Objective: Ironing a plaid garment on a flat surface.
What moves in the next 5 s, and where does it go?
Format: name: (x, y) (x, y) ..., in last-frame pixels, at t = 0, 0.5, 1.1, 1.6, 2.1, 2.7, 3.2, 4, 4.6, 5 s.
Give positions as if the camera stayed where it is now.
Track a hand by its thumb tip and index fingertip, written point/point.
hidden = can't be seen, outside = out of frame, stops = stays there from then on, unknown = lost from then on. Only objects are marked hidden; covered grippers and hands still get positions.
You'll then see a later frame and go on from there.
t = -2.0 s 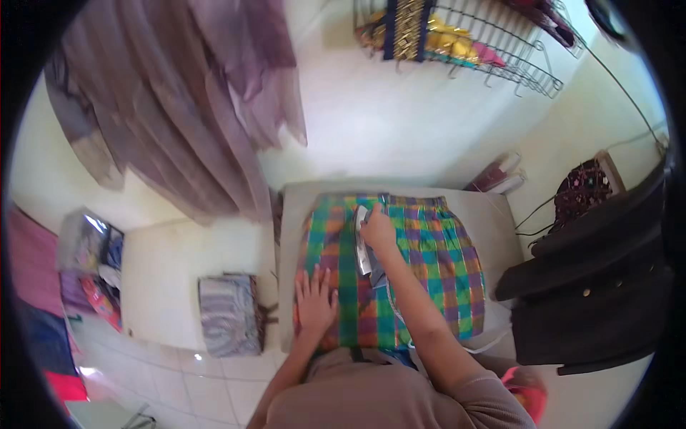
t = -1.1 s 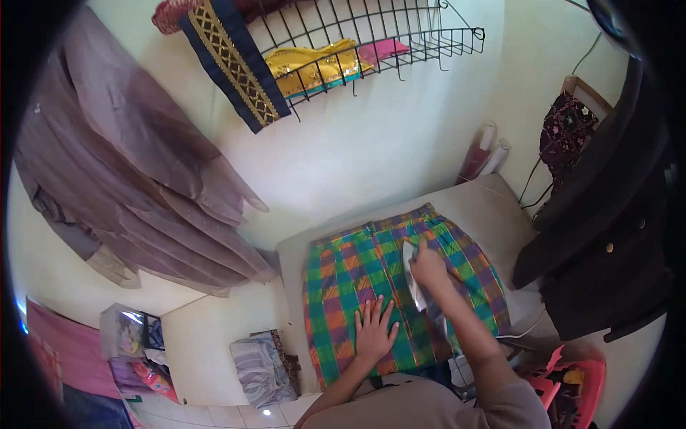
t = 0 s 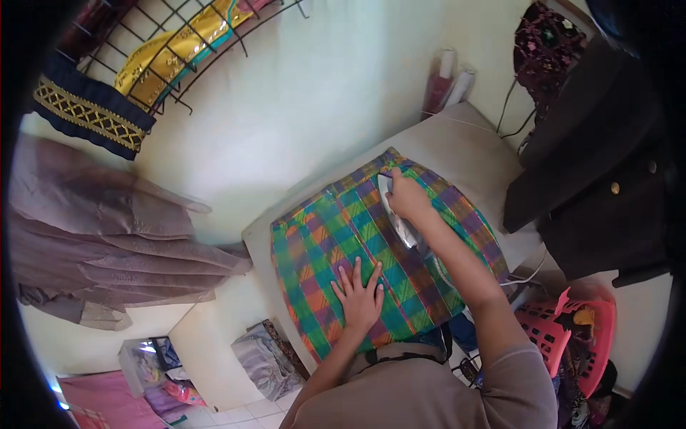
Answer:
silver and blue-grey clothes iron: (400, 213) (449, 265) (417, 209) (457, 238) (438, 210) (455, 193) (455, 272) (404, 272) (346, 231) (365, 308)
left hand: (379, 287)/(377, 266) (383, 281)/(375, 260) (388, 275)/(372, 254) (386, 276)/(375, 253) (384, 276)/(374, 253) (387, 276)/(377, 251) (375, 285)/(363, 264) (353, 299)/(338, 283) (349, 303)/(333, 288) (339, 308)/(326, 296)
right hand: (393, 193)/(396, 175) (446, 258)/(457, 241) (409, 189)/(419, 176) (454, 229)/(469, 214) (437, 199)/(444, 182) (452, 176)/(465, 170) (455, 267)/(464, 253) (393, 264)/(399, 256) (322, 212)/(326, 190) (354, 300)/(354, 283)

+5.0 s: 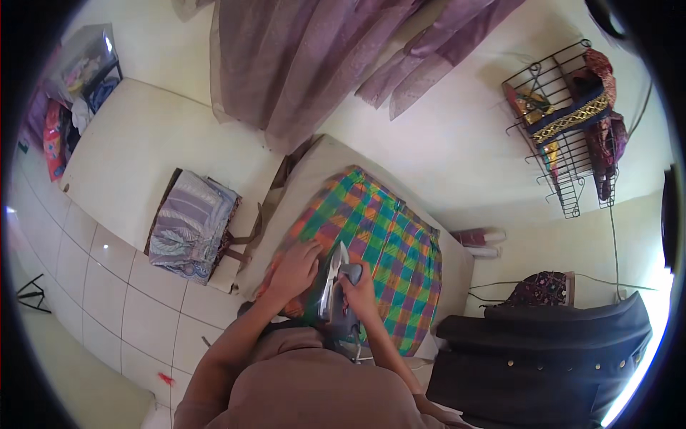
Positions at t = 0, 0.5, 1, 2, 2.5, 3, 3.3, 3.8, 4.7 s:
silver and blue-grey clothes iron: (338, 286) (352, 225) (311, 267) (349, 266) (359, 271) (388, 277) (388, 257) (390, 318) (399, 325)
left hand: (316, 265)/(320, 247) (311, 261)/(320, 248) (293, 262)/(295, 243) (307, 275)/(317, 257) (314, 274)/(321, 251) (342, 286)/(354, 268) unknown
right hand: (341, 274)/(352, 264) (362, 196)/(372, 195) (314, 244)/(327, 241) (351, 252)/(364, 249) (363, 259)/(373, 251) (396, 266)/(405, 264) (397, 245)/(407, 244) (394, 312)/(406, 312) (402, 321)/(413, 318)

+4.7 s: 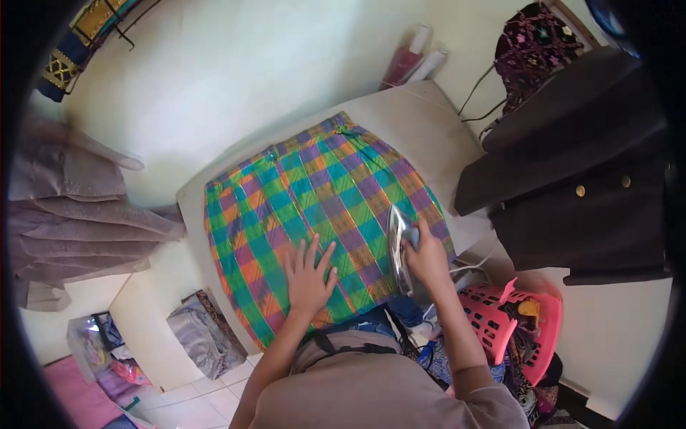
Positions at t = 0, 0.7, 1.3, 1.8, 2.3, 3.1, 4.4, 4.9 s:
silver and blue-grey clothes iron: (403, 250) (416, 246) (393, 174) (419, 205) (417, 200) (392, 220) (264, 231) (271, 307)
left hand: (332, 270)/(332, 244) (334, 269)/(331, 244) (337, 274)/(334, 249) (336, 277)/(334, 252) (333, 273)/(331, 248) (311, 278)/(296, 258) (272, 308)/(252, 297) (254, 329)/(238, 311)
right hand: (403, 243)/(414, 227) (417, 234)/(425, 218) (391, 165)/(400, 149) (419, 195)/(428, 182) (414, 189)/(422, 173) (382, 201)/(392, 189) (228, 206)/(242, 193) (242, 292)/(256, 271)

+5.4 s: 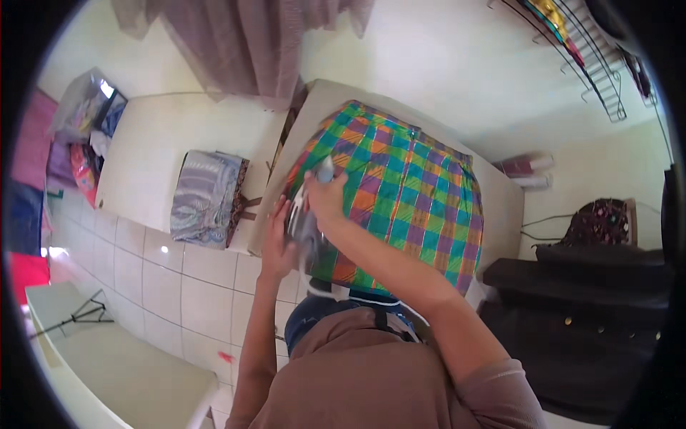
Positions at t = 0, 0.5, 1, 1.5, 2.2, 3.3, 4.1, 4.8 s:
silver and blue-grey clothes iron: (309, 209) (356, 185) (407, 265) (420, 188) (447, 201) (454, 235) (466, 235) (430, 183)
left hand: (298, 235)/(290, 202) (325, 231)/(324, 204) (308, 229)/(310, 204) (383, 228)/(390, 208) (379, 189)/(380, 164) (361, 191)/(363, 168) (345, 205)/(347, 181) (335, 222)/(336, 197)
right hand: (312, 171)/(332, 173) (354, 159)/(370, 151) (406, 253)/(419, 244) (421, 170)/(437, 162) (452, 186)/(465, 182) (458, 218)/(473, 213) (476, 215)/(488, 213) (432, 161)/(446, 159)

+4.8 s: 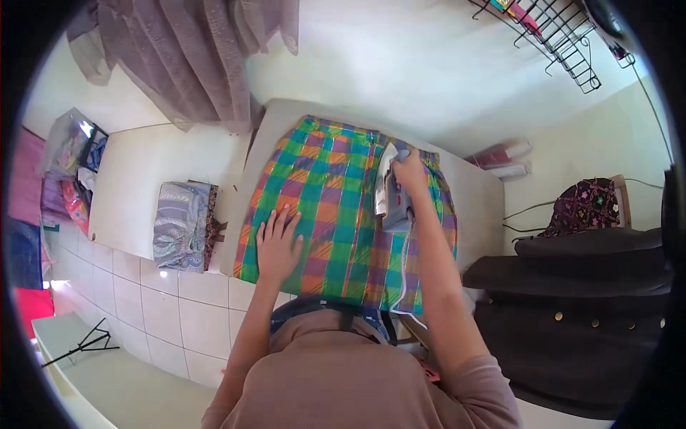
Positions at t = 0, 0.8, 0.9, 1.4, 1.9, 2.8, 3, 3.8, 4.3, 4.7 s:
silver and blue-grey clothes iron: (392, 187) (350, 174) (346, 183) (327, 201) (313, 231) (285, 247) (268, 247) (392, 271) (408, 219) (428, 244)
left hand: (297, 238)/(295, 214) (284, 237)/(279, 214) (282, 240)/(277, 217) (274, 247)/(271, 228) (271, 250)/(269, 231) (263, 253)/(259, 234) (251, 255)/(250, 234) (303, 248)/(303, 231) (355, 246)/(353, 223) (351, 248)/(350, 227)
right hand: (391, 164)/(407, 160) (346, 148)/(362, 142) (342, 159)/(356, 153) (322, 173)/(338, 165) (307, 208)/(323, 196) (279, 224)/(295, 212) (264, 227)/(281, 213) (390, 262)/(404, 251) (406, 203)/(419, 190) (428, 234)/(438, 224)

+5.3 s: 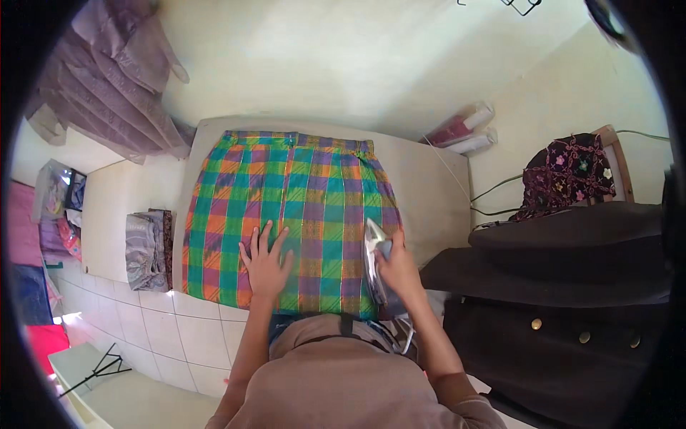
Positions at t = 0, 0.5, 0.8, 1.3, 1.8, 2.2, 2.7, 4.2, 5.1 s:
silver and blue-grey clothes iron: (379, 266) (377, 211) (377, 268) (367, 206) (337, 230) (328, 229) (306, 217) (238, 198) (230, 206)
left hand: (288, 254)/(285, 231) (289, 251)/(285, 230) (269, 255)/(262, 234) (268, 255)/(261, 234) (265, 254)/(255, 232) (251, 255)/(239, 234) (221, 253)/(208, 237) (199, 269)/(199, 260) (205, 260)/(200, 248)
right hand: (377, 246)/(391, 232) (375, 188)/(390, 177) (378, 253)/(392, 242) (365, 183)/(380, 173) (335, 209)/(347, 196) (323, 211)/(331, 196) (298, 196)/(303, 184) (229, 174)/(244, 164) (219, 189)/(229, 174)

